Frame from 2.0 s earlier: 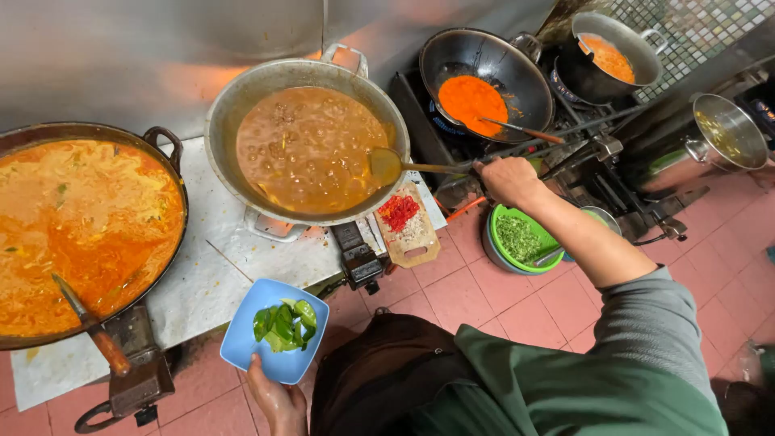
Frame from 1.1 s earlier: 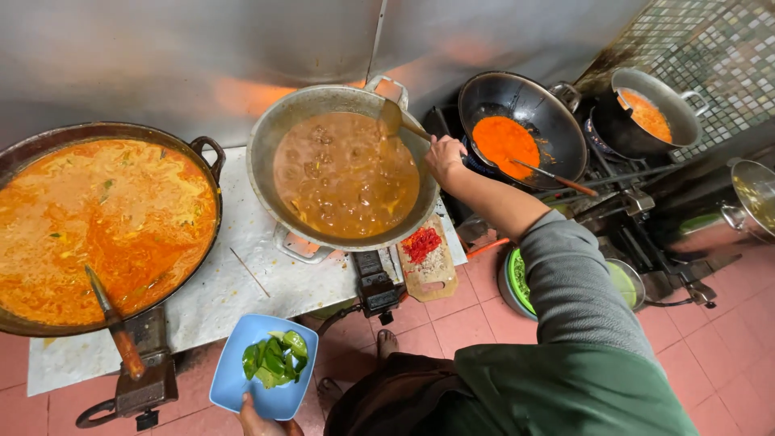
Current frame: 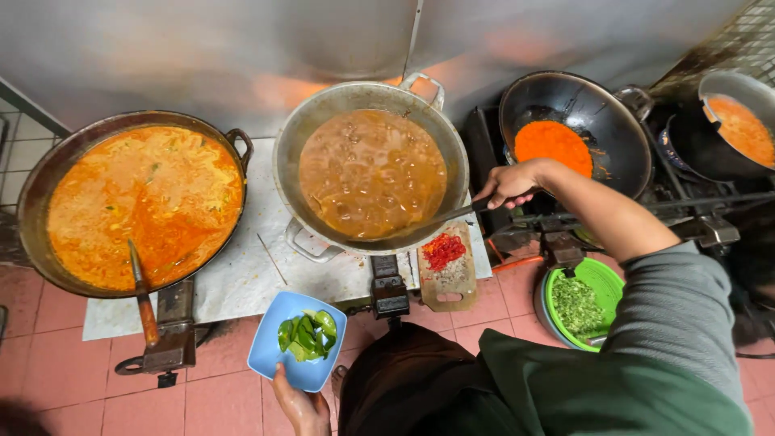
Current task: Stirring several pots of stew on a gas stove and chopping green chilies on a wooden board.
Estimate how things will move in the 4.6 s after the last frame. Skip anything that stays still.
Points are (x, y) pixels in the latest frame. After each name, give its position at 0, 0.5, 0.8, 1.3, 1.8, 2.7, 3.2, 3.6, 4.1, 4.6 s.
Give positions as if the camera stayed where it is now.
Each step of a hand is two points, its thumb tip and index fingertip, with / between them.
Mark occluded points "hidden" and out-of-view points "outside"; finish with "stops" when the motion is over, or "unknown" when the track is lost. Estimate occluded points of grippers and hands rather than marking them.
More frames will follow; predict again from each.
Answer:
blue square plastic bowl: (297, 340) (304, 351) (307, 346) (292, 346) (285, 361) (306, 350) outside outside (302, 429) (320, 361)
long ladle with black handle: (438, 219) (362, 213) (357, 192) (414, 162) (424, 165) (399, 166) (379, 236) (476, 206) (421, 257) (405, 197)
bunch of green leaves: (308, 334) (314, 347) (317, 341) (302, 341) (295, 354) (316, 345) outside outside (312, 424) (331, 356)
left hand: (278, 366)/(278, 351) (284, 376)/(279, 359) (288, 369)/(287, 353) (272, 371)/(272, 356) (266, 386)/(261, 368) (284, 373)/(283, 358) outside outside outside (297, 385)/(296, 370)
right hand: (492, 210)/(472, 207) (401, 237)/(393, 229) (377, 216)/(372, 211) (459, 156)/(459, 157) (451, 160)/(454, 161) (425, 181)/(428, 174) (420, 255)/(408, 238) (462, 235)/(464, 234) (445, 260)/(445, 258) (429, 214)/(425, 208)

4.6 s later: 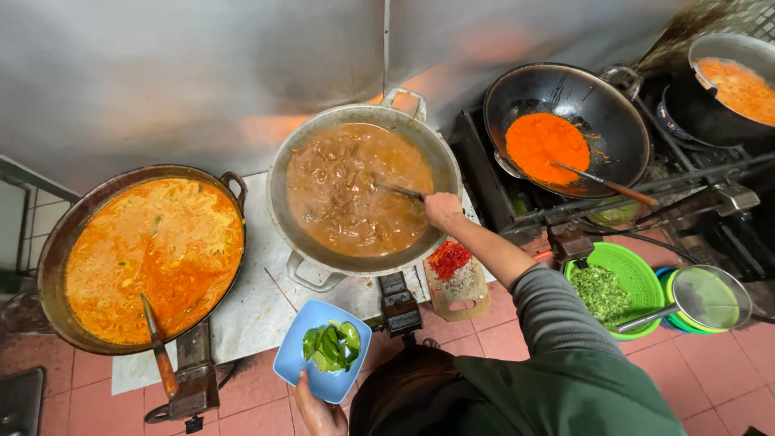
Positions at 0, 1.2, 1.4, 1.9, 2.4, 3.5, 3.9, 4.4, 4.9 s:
blue square plastic bowl: (322, 350) (302, 342) (297, 351) (295, 331) (297, 335) (303, 330) (375, 314) (447, 378) (504, 380)
long ladle with black handle: (402, 191) (448, 164) (445, 216) (372, 218) (359, 204) (375, 212) (263, 381) stops
metal spatula with brown wooden handle: (603, 183) (603, 183) (603, 183) (603, 183) (603, 183) (603, 183) (603, 183) (603, 183) (468, 311)
bunch of green leaves: (332, 345) (311, 337) (306, 346) (305, 327) (306, 332) (311, 330) (381, 315) (450, 381) (508, 383)
left hand: (301, 373)/(300, 358) (278, 365)/(281, 352) (272, 373)/(275, 359) (271, 355)/(275, 341) (271, 357)/(272, 344) (278, 348)/(276, 331) (344, 323)/(344, 297) (415, 369)/(420, 350) (469, 374)/(468, 346)
right hand: (429, 205)/(425, 198) (456, 157)/(460, 153) (458, 186)/(464, 177) (411, 219)/(417, 213) (407, 215)/(409, 205) (427, 234)/(428, 217) (422, 263)/(424, 245) (495, 335)/(509, 315) (485, 328)/(491, 303)

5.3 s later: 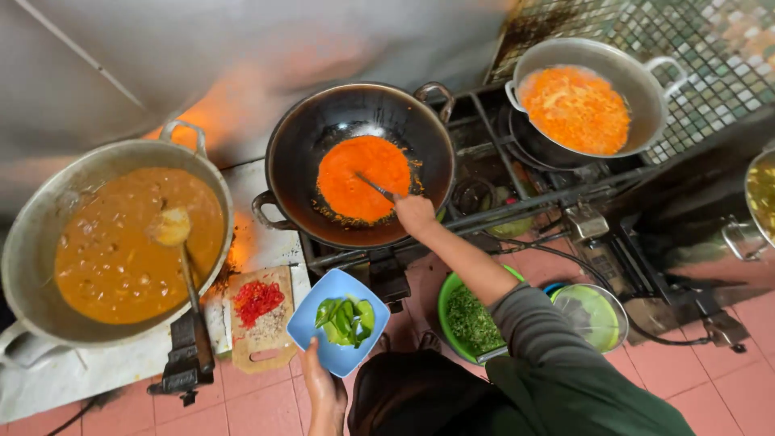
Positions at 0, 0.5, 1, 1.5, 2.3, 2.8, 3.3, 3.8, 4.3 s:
blue square plastic bowl: (338, 322) (324, 315) (357, 290) (345, 312) (356, 298) (347, 321) (360, 296) (345, 338) (350, 339)
metal spatula with brown wooden handle: (380, 190) (387, 190) (383, 187) (364, 197) (425, 189) (408, 158) (394, 190) (412, 200) (422, 168)
bunch of green leaves: (345, 320) (330, 313) (360, 292) (349, 312) (358, 301) (351, 320) (363, 299) (349, 339) (356, 339)
left hand: (316, 339)/(307, 321) (300, 335)/(291, 320) (331, 302)/(326, 287) (319, 325)/(311, 311) (331, 313)/(324, 296) (323, 337)/(315, 324) (334, 308)/(331, 292) (320, 351)/(316, 337) (324, 351)/(319, 338)
right hand: (401, 206)/(400, 199) (435, 188)/(436, 186) (430, 182)/(431, 175) (404, 199)/(403, 193) (478, 168)/(479, 164) (437, 140)/(444, 133) (448, 176)/(438, 171) (458, 186)/(455, 179) (449, 174)/(453, 175)

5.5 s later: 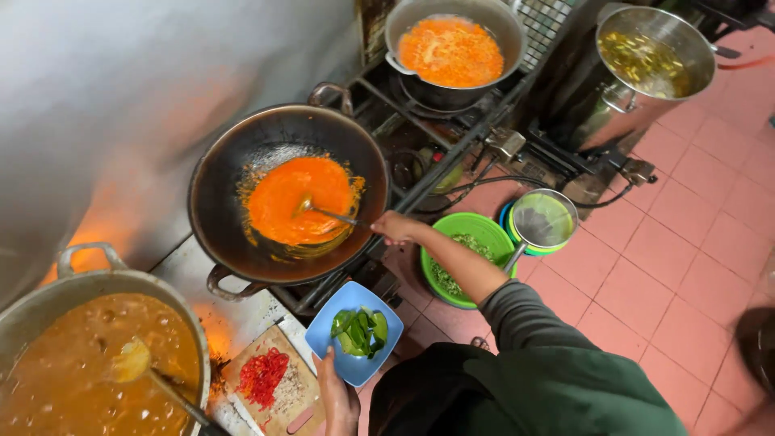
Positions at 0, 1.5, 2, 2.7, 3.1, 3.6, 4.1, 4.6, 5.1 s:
blue square plastic bowl: (354, 332) outside outside outside outside outside outside stops
bunch of green leaves: (358, 332) outside outside outside outside outside outside stops
left hand: (329, 347)/(323, 333) (740, 247)/(736, 237) outside outside outside outside outside outside outside
right hand: (371, 227)/(376, 237) outside outside outside outside outside outside outside outside

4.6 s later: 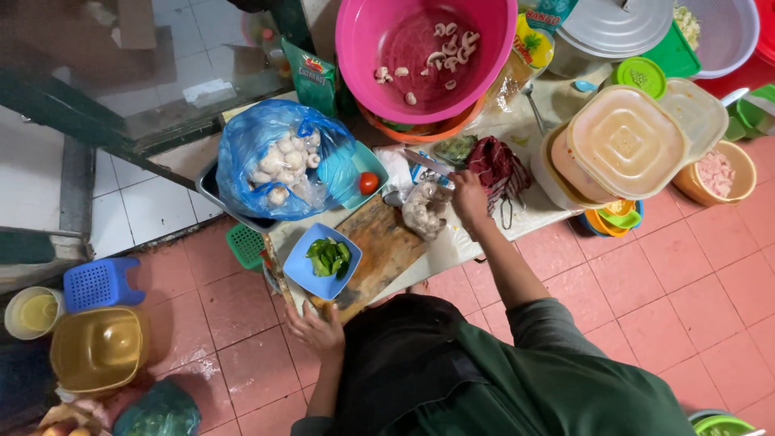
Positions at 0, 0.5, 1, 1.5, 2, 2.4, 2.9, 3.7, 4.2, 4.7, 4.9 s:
blue square plastic bowl: (322, 260) (322, 260) (322, 260) (292, 254) (305, 250) stops
kitchen knife with red handle: (436, 167) (403, 222) (369, 276) (388, 288) (393, 283) (350, 233) (359, 238) (350, 223) (387, 235) (403, 235) (391, 232)
worn wooden cutting board: (367, 256) (369, 271) stops
bunch of green leaves: (328, 257) (328, 257) (328, 257) (328, 257) (328, 257) (291, 264) (330, 273) (286, 265) (339, 267) (360, 268) (350, 266)
left hand: (339, 305)/(310, 300) (291, 303)/(289, 294) (263, 319)/(263, 310) (288, 289)/(288, 279) (300, 253)/(298, 251) (296, 260)/(292, 255) (303, 239)/(292, 237) (280, 268)/(284, 260) (222, 283)/(219, 284) (316, 263)/(309, 258) (304, 254)/(299, 249)
right hand: (453, 189)/(446, 176) (467, 200)/(470, 198) (384, 269)/(370, 257) (400, 289)/(386, 280) (400, 296)/(389, 281) (333, 269)/(335, 260) (344, 267)/(346, 263) (316, 250)/(319, 248) (354, 260)/(356, 257) (373, 263)/(375, 261) (364, 259)/(366, 257)

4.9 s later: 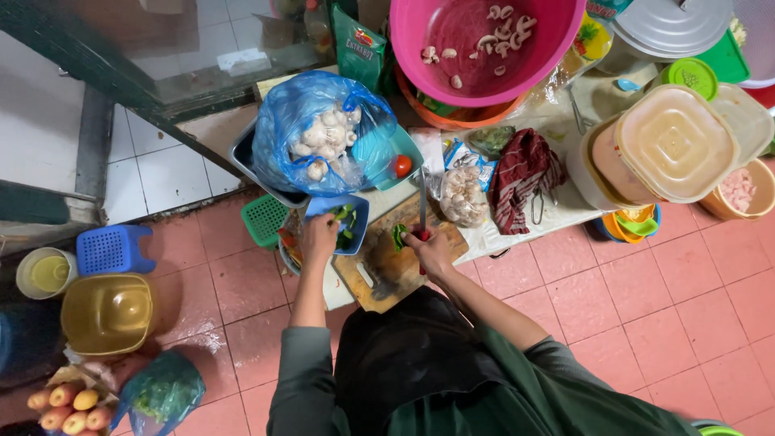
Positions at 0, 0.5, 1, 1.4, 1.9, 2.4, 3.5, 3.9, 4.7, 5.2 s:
kitchen knife with red handle: (423, 211) (360, 198) (360, 202) (384, 198) (387, 203) (369, 211) (480, 248) (463, 245) (456, 242) (464, 245)
bunch of green leaves: (400, 236) (309, 243) (308, 241) (343, 235) (363, 241) (344, 274) (569, 215) (604, 214) (577, 208) (587, 209)
left hand: (339, 225)/(333, 219) (333, 238)/(339, 233) (331, 228)/(335, 222) (342, 231)/(338, 218) (322, 228)/(317, 218) (345, 236)/(343, 231) (436, 239)/(437, 233) stops
right hand: (405, 233)/(406, 231) (345, 226)/(347, 222) (347, 222)/(348, 216) (374, 217)/(373, 217) (379, 227)/(379, 228) (362, 243)/(365, 241) (487, 269)/(484, 261) (481, 267)/(469, 239) (471, 260)/(455, 233) (485, 269)/(468, 237)

